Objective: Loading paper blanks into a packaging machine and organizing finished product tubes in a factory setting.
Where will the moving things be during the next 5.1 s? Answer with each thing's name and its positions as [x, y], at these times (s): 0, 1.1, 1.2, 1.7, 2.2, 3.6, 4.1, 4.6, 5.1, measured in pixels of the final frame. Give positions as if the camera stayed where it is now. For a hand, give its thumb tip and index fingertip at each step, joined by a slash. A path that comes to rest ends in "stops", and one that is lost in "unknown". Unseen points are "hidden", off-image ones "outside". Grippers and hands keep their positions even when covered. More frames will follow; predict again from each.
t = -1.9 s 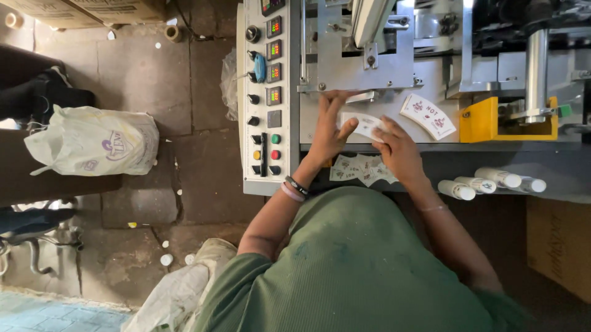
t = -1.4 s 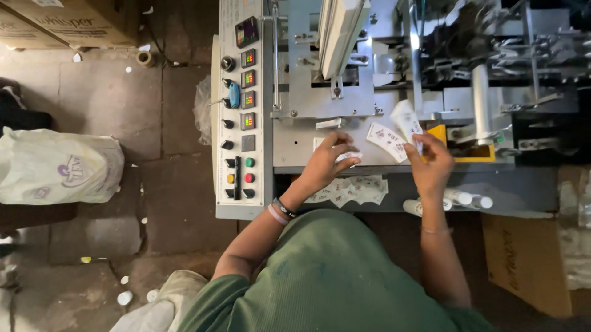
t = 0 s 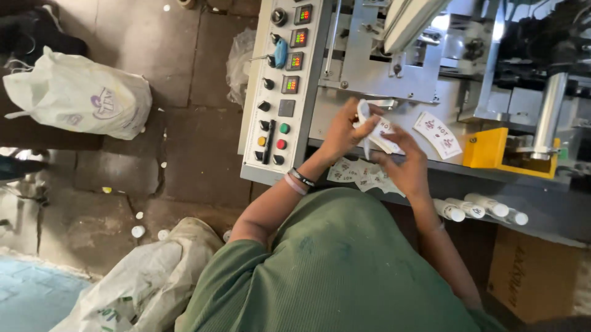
stack of curved paper cup blanks: [379, 134] [377, 126] [369, 123] [369, 123] [395, 124] [376, 151] [378, 144] [380, 136] [383, 127]
small stack of HOT-printed cup blanks: [438, 135] [448, 123] [437, 122] [415, 120] [390, 116] hidden hidden hidden hidden
left hand: [378, 118]/[378, 114] [406, 143]/[406, 128] [416, 133]/[416, 107] [427, 133]/[419, 115] [399, 111]/[394, 95] [372, 147]/[379, 132] [388, 140]/[365, 143] [358, 138]/[369, 113] [353, 139]/[371, 109]
right hand: [376, 152]/[385, 136] [445, 147]/[453, 148] [430, 149]/[437, 148] [400, 159]/[410, 154] [395, 150]/[404, 138] [372, 155]/[369, 149] unknown

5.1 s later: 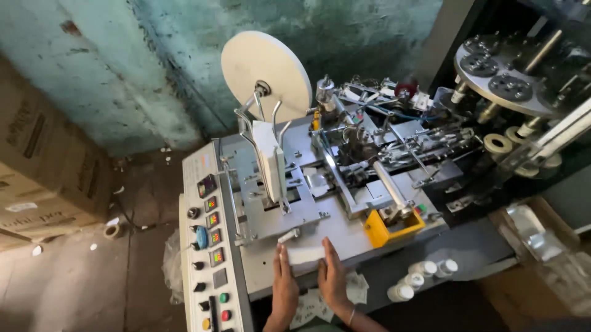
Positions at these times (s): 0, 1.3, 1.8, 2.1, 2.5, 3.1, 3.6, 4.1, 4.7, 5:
stack of curved paper cup blanks: [305, 254] [269, 132] [269, 132] [269, 132] hidden hidden hidden hidden hidden hidden
left hand: [285, 275]/[283, 245] [264, 284]/[262, 273] [216, 149]/[213, 140] [250, 205]/[247, 202] outside outside outside [315, 319]/[306, 301] [311, 322]/[301, 308] [311, 331]/[304, 323]
right hand: [322, 260]/[327, 239] [283, 165]/[281, 150] [362, 252]/[359, 238] [359, 274]/[351, 263] outside outside [351, 325]/[323, 292] [344, 311]/[327, 294] [335, 320]/[322, 288] [338, 312]/[326, 287]

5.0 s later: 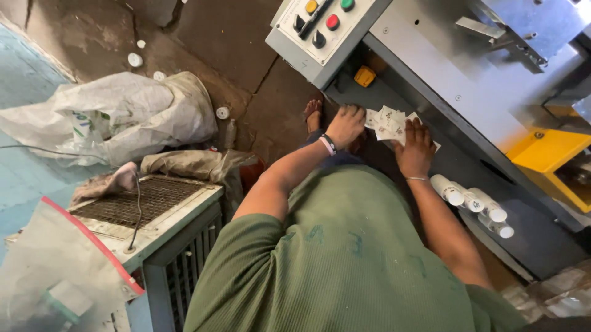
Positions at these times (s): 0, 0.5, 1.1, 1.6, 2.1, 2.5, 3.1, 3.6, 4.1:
bunch of loose printed paper blanks: [392, 124] [393, 125] [397, 127] [382, 128] [407, 112] [402, 108] [334, 193] [273, 289] [288, 309]
left hand: [360, 126]/[362, 116] [360, 129]/[371, 112] [379, 130]/[375, 106] [373, 118]/[378, 126] [385, 129]/[387, 127] [405, 118]/[390, 106] [332, 197]/[325, 189] [265, 286]/[274, 274] [290, 318]/[291, 313]
right hand: [390, 144]/[410, 121] [386, 142]/[414, 113] [386, 151]/[408, 120] [395, 153]/[395, 131] [412, 125]/[417, 121] [412, 127]/[416, 114] [335, 197]/[335, 190] [272, 298]/[257, 297] [286, 311]/[281, 308]

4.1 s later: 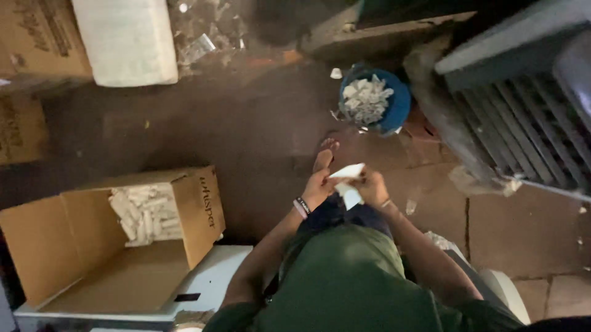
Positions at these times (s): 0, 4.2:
left hand: [337, 175]/[331, 165] outside
right hand: [348, 180]/[353, 174] outside

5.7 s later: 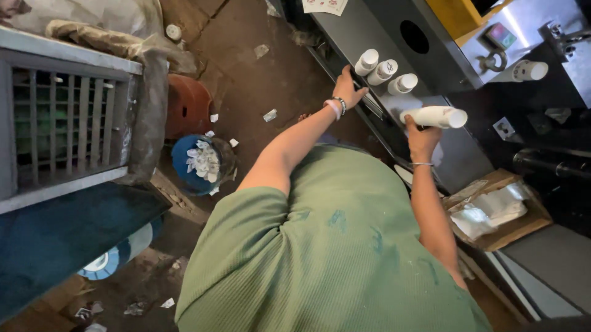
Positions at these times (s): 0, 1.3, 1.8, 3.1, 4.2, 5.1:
long stack of paper cups: [434, 117] [498, 99] stops
short stack of paper cups: [403, 84] [403, 84] [391, 87] [405, 118] [386, 83] [390, 84]
left hand: [367, 90]/[349, 65] [358, 77]/[351, 46] [355, 75]/[360, 44] [382, 131]/[391, 105] [306, 106]/[324, 118] [326, 110]/[339, 123]
right hand: [406, 116]/[429, 106] [396, 103]/[417, 77] [378, 93]/[399, 73] [436, 136]/[451, 107] [373, 91]/[387, 78] [379, 91]/[407, 62]

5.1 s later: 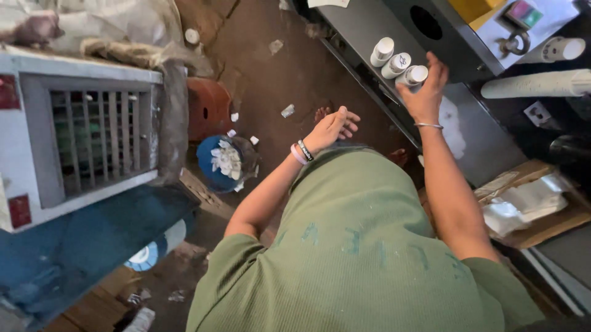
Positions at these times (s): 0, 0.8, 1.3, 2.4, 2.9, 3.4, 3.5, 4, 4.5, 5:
long stack of paper cups: [537, 86] [537, 86] [555, 87] [479, 160] [457, 176] [468, 149] [467, 149] [471, 148] [469, 164] [469, 170]
left hand: [343, 110]/[358, 121] [342, 114]/[355, 126] [338, 117]/[351, 132] [433, 181]/[456, 132] [419, 176]/[446, 135] [413, 179]/[439, 139] [413, 180]/[437, 141] [414, 185]/[439, 139] [416, 195]/[438, 148] [418, 190]/[445, 144]
right hand: [400, 85]/[430, 52] [412, 87]/[430, 55] [521, 70]/[539, 76] [502, 138]/[514, 115] unknown

